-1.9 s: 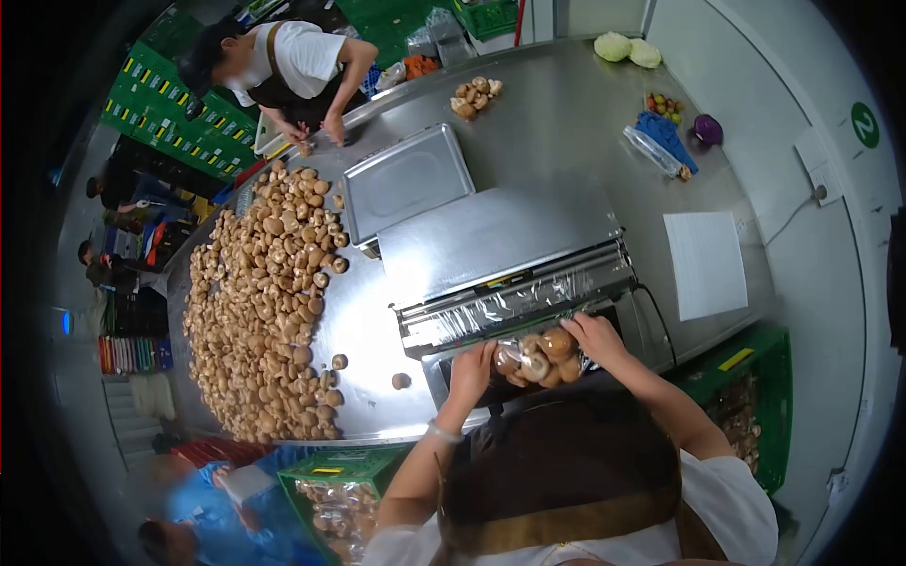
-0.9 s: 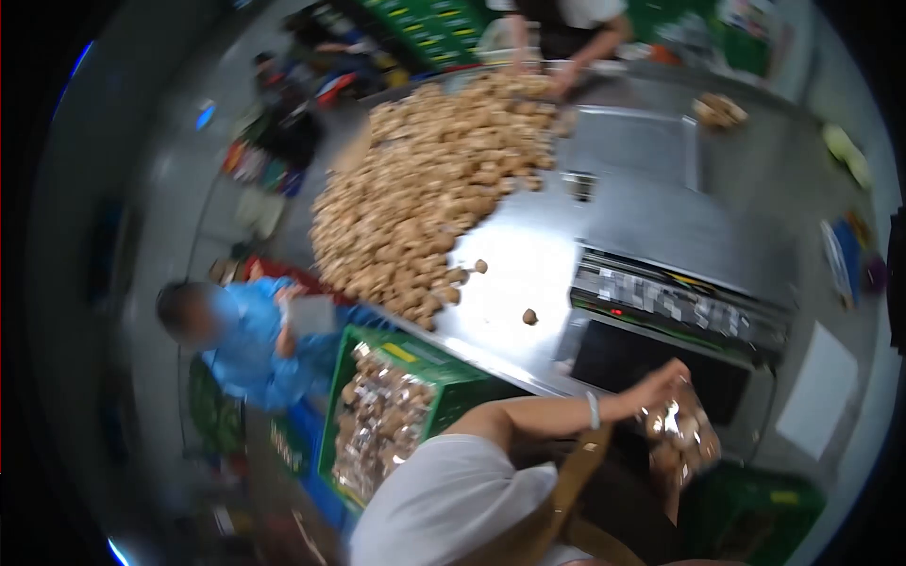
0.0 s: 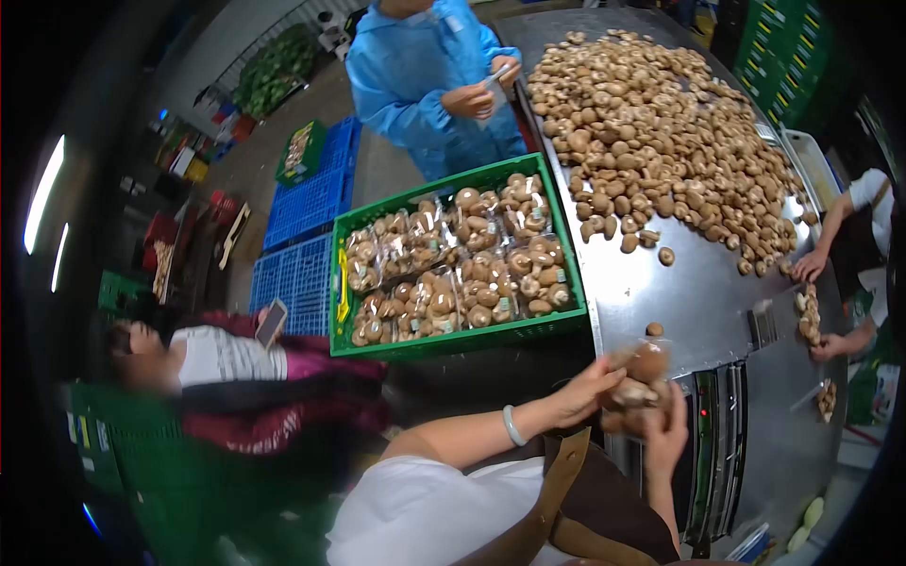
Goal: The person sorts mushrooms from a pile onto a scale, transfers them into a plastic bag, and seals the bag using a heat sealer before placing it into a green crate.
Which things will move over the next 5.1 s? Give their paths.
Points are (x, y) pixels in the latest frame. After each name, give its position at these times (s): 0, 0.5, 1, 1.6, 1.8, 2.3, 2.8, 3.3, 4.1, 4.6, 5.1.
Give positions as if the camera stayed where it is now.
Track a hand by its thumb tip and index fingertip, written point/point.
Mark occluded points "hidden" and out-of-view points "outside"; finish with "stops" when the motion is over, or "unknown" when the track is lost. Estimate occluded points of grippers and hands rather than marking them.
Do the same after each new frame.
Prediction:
clear tray of mushrooms: (637, 389) (381, 304) (378, 315) (401, 301) stops
clear tray of mushrooms: (808, 314) (808, 314) (808, 314) (808, 314) (808, 314) (808, 314) (806, 338) (778, 420) (778, 434) (769, 453) (769, 449)
left hand: (614, 357)/(629, 354) (367, 283)/(358, 287) (396, 297)/(378, 290) (682, 272)/(692, 239) (763, 304)/(768, 282) (797, 282)/(799, 277) (804, 313)/(813, 305) (774, 394)/(790, 381) (772, 436)/(801, 424) (766, 455)/(795, 445) (735, 412)/(731, 403)
right hand: (642, 416)/(667, 385) (586, 411)/(585, 392) (598, 407)/(598, 393) (680, 448)/(686, 437) (732, 452)/(738, 443) (806, 369)/(812, 368) (803, 359)/(819, 356) (772, 450)/(795, 439) (764, 448)/(799, 432) (753, 467)/(789, 455) (724, 506)/(720, 514)

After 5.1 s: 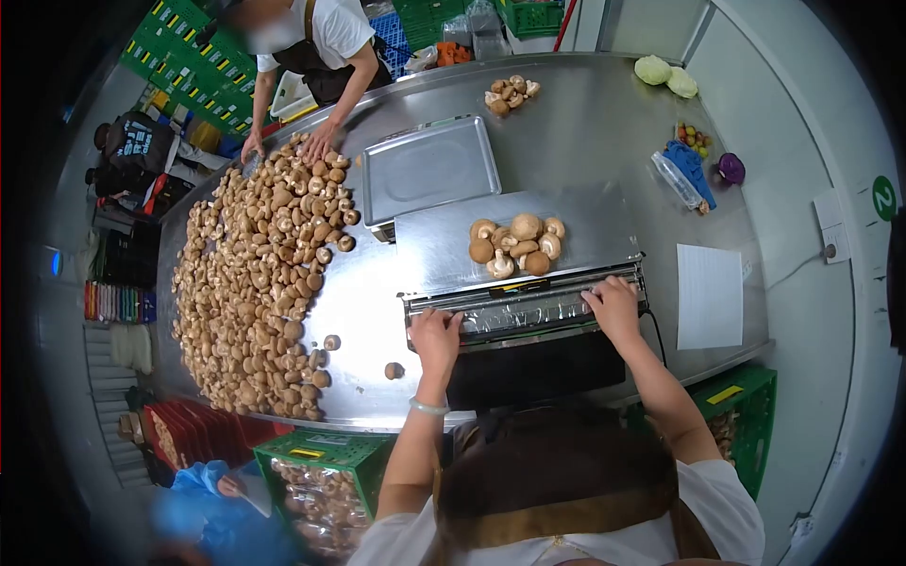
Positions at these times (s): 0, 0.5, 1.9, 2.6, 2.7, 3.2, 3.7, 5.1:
clear tray of mushrooms: (515, 245) (515, 245) (528, 386) (576, 412) (579, 443) (493, 476) (356, 561) outside
clear cling film: (521, 314) (514, 220) (511, 312) stops
left hand: (456, 314)/(445, 321) (441, 188)/(446, 199) (483, 380)/(473, 378) (556, 379)/(558, 365) (569, 410)/(573, 395) (500, 468)/(520, 453) (353, 563)/(351, 547) outside
right hand: (587, 297)/(601, 294) (588, 177)/(584, 184) (584, 356)/(584, 351) (590, 400)/(580, 397) (580, 412)/(570, 412) (521, 482)/(505, 427) outside/(346, 560) outside

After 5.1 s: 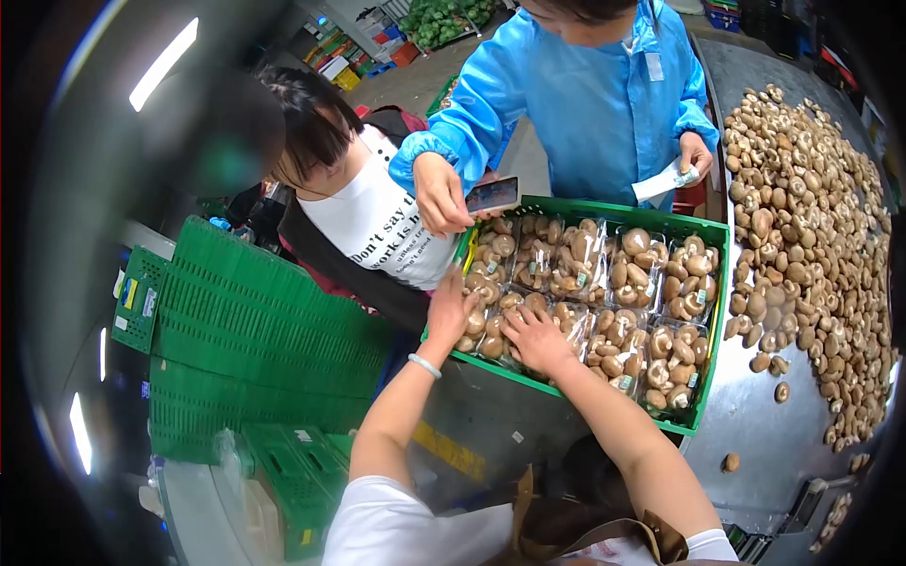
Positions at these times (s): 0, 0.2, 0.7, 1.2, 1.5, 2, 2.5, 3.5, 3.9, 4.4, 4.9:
clear tray of mushrooms: (476, 314) (480, 316) (565, 369) hidden hidden hidden hidden hidden hidden hidden hidden
left hand: (482, 299)/(458, 270) (490, 305)/(472, 276) (713, 429)/(730, 411) unknown
right hand: (513, 348)/(506, 325) (512, 347)/(504, 325) (659, 488)/(667, 471) unknown

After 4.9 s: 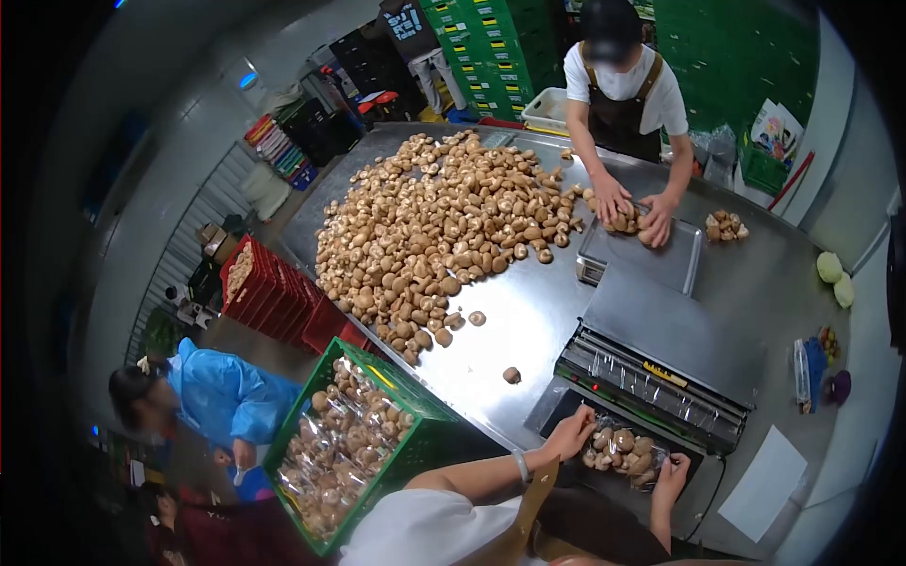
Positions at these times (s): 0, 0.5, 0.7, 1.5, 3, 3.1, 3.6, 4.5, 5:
clear tray of mushrooms: (620, 453) (627, 484) (615, 511) outside outside outside outside hidden hidden
left hand: (595, 422)/(589, 415) (624, 449)/(643, 441) (636, 483)/(652, 467) (677, 552)/(683, 551) (634, 469)/(640, 466) (635, 491)/(641, 488) outside (589, 214)/(586, 216) (622, 205)/(610, 205)
right hand: (670, 461)/(675, 459) (648, 509)/(649, 502) (619, 505)/(610, 494) outside outside outside outside (685, 289)/(692, 275) (650, 237)/(665, 221)

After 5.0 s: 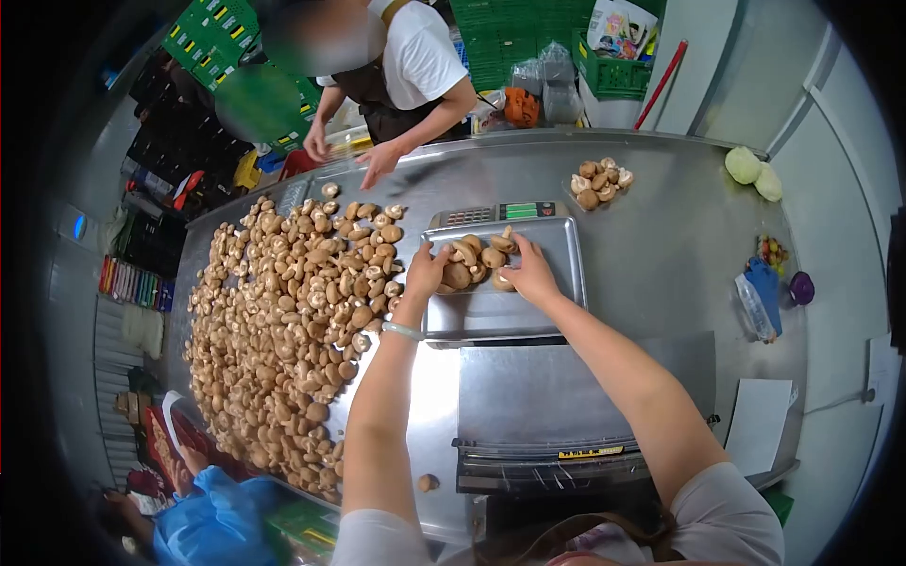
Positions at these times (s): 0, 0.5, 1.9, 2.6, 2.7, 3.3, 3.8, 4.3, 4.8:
clear tray of mushrooms: (476, 262) (607, 382) (620, 421) (648, 461) (648, 461) (610, 454) (600, 532) (597, 536) (624, 538)
clear cling film: (566, 470) (566, 470) (566, 470) (629, 478) (641, 444) (605, 439) (596, 486) (586, 457) (586, 457)
left hand: (446, 246)/(432, 245) (575, 393)/(554, 363) (603, 424)/(595, 389) (538, 493)/(529, 499) (547, 448)/(544, 455) (578, 435)/(575, 432) (572, 522)/(564, 521) (541, 522)/(532, 523) (631, 522)/(646, 502)
right hand: (502, 271)/(516, 235) (636, 377)/(647, 354) (643, 436)/(653, 393) (752, 462)/(745, 474) (766, 423)/(758, 433) (653, 430)/(659, 426) (646, 514)/(650, 513) (667, 528)/(674, 522) (644, 544)/(641, 534)

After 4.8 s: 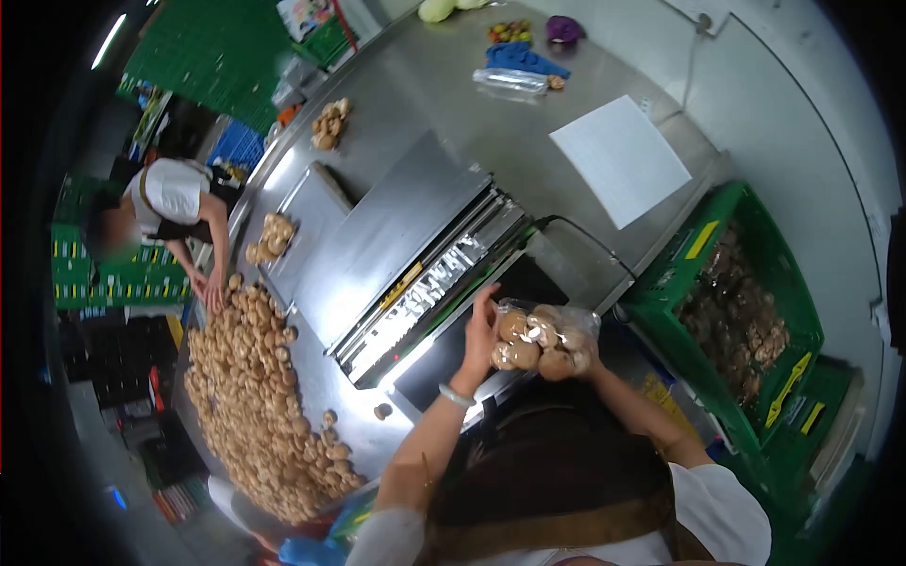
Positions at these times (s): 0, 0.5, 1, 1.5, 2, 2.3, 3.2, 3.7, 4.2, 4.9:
clear tray of mushrooms: (544, 341) (606, 397) (684, 305) (701, 305) hidden hidden hidden hidden hidden hidden
clear tray of mushrooms: (270, 239) (270, 239) (270, 239) (270, 239) (270, 239) (271, 238) (362, 244) stops
clear cling film: (425, 294) (425, 294) (425, 294) (425, 294) (425, 294) (425, 294) (425, 294) (431, 297) (351, 227) (350, 257)
left hand: (508, 319)/(499, 291) (647, 419)/(666, 370) (623, 291)/(627, 287) (493, 318)/(493, 315) (255, 268)/(236, 276) (266, 249)/(246, 249) (356, 270)/(316, 260) (371, 337)/(369, 347) (261, 272)/(269, 276) (234, 307)/(244, 304)
right hand: (565, 333)/(556, 325) (654, 396)/(636, 353) (720, 287)/(715, 291) (688, 303)/(693, 284) (406, 211)/(397, 196) (291, 230)/(284, 203) (393, 243)/(382, 203) (456, 244)/(470, 238) (368, 149)/(375, 143) (399, 160)/(411, 177)

